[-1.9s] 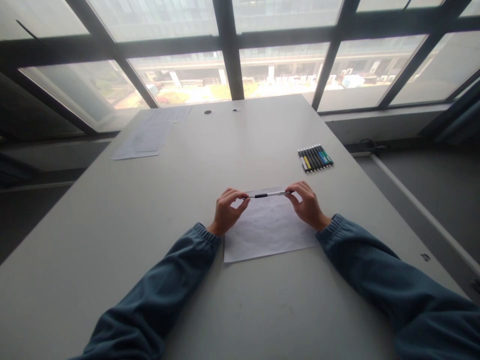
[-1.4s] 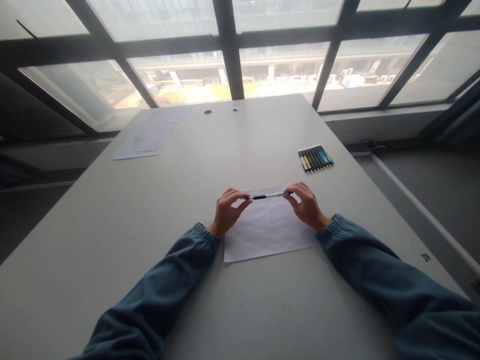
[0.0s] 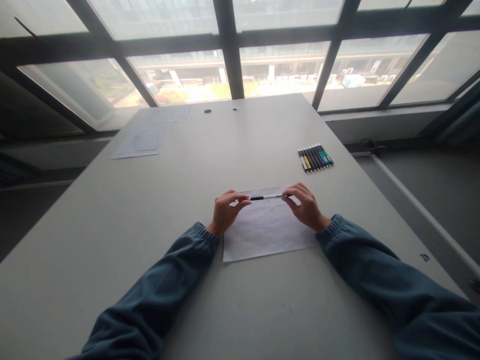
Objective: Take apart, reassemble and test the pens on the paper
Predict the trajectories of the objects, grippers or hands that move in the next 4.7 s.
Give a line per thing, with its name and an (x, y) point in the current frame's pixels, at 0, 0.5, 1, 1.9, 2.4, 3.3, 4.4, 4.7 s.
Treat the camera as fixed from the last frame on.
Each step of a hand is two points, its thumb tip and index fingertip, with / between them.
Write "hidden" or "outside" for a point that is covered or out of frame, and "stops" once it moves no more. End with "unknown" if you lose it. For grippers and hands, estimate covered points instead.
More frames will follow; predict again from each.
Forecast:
left hand: (252, 201)/(249, 199) (250, 199)/(247, 200) (252, 202)/(249, 199) (252, 202)/(248, 202) (253, 204)/(251, 199) (247, 198)/(243, 208) stops

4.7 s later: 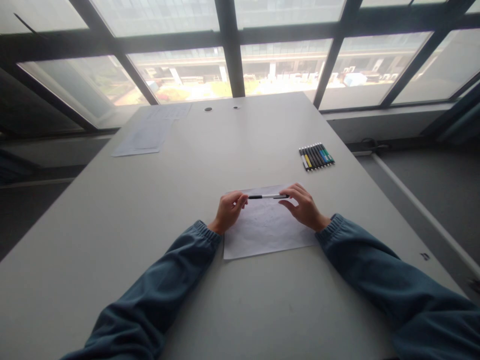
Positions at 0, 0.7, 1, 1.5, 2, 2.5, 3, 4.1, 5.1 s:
white pen with black grip: (266, 197) (269, 197) (269, 197) (269, 196) (269, 199) (270, 199) (290, 197) (290, 183) (292, 203)
left hand: (247, 195)/(245, 207) (251, 199)/(250, 200) (252, 199)/(252, 198) (257, 204)/(252, 191) (252, 199)/(248, 208) (256, 205)/(252, 207) (255, 205)/(257, 208) (258, 217)/(266, 205) (260, 217)/(267, 205)
right hand: (281, 201)/(279, 196) (283, 199)/(280, 198) (284, 198)/(283, 200) (284, 198)/(283, 200) (283, 200)/(282, 199) (284, 196)/(283, 195) (307, 174)/(298, 185) (308, 174)/(292, 181) (278, 201)/(282, 205)

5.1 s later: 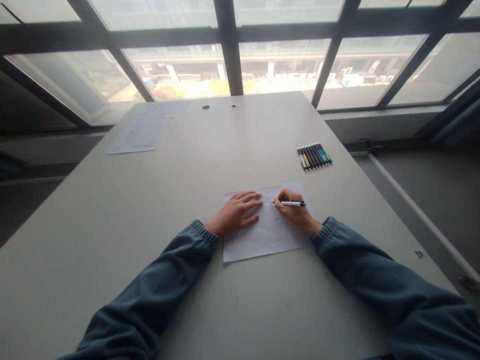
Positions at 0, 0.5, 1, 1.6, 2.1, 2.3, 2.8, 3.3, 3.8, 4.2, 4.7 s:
white pen with black grip: (289, 203) (289, 203) (296, 200) (279, 204) (270, 193) (269, 193) (265, 190) (262, 191) (260, 192) (264, 185) (297, 167)
left hand: (258, 216)/(265, 205) (257, 216)/(264, 205) (258, 217)/(264, 203) (256, 208)/(258, 203) (250, 200)/(250, 199) (250, 200)/(250, 199) (245, 195)/(245, 194) (242, 192)/(244, 191) (241, 191)/(241, 190) (241, 188)/(233, 175) (248, 196)/(250, 191)
right hand: (276, 200)/(280, 205) (276, 199)/(280, 204) (280, 193)/(284, 196) (274, 206)/(270, 204) (296, 181)/(279, 189) (292, 184)/(279, 190) (288, 187)/(285, 188) (283, 193)/(280, 191) (281, 198)/(279, 201) (284, 196)/(282, 199) (306, 179)/(305, 184)

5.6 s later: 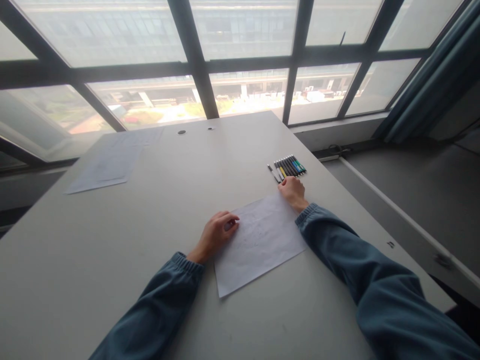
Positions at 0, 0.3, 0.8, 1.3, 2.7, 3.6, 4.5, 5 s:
right hand: (282, 186)/(282, 186) (282, 185)/(283, 186) (282, 185)/(283, 185) (283, 183)/(283, 185) (271, 205)/(267, 202) (265, 219)/(261, 215) (276, 171)/(288, 156) (277, 173)/(294, 156)

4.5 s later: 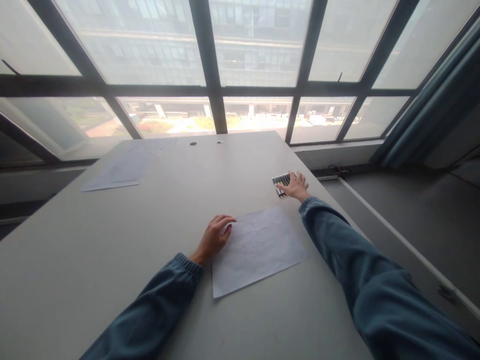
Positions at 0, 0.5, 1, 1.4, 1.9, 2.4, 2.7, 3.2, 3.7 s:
bunch of black and colored pens: (288, 185) (288, 184) (284, 183) (280, 181) (176, 242) (151, 253) (155, 256) (150, 246) (141, 258)
left hand: (231, 226)/(236, 223) (231, 227)/(237, 225) (231, 228)/(238, 225) (229, 223)/(234, 219) (195, 238)/(196, 220) (169, 245)/(164, 234) (171, 248)/(168, 239) (168, 238)/(165, 236) (156, 254)/(160, 244)

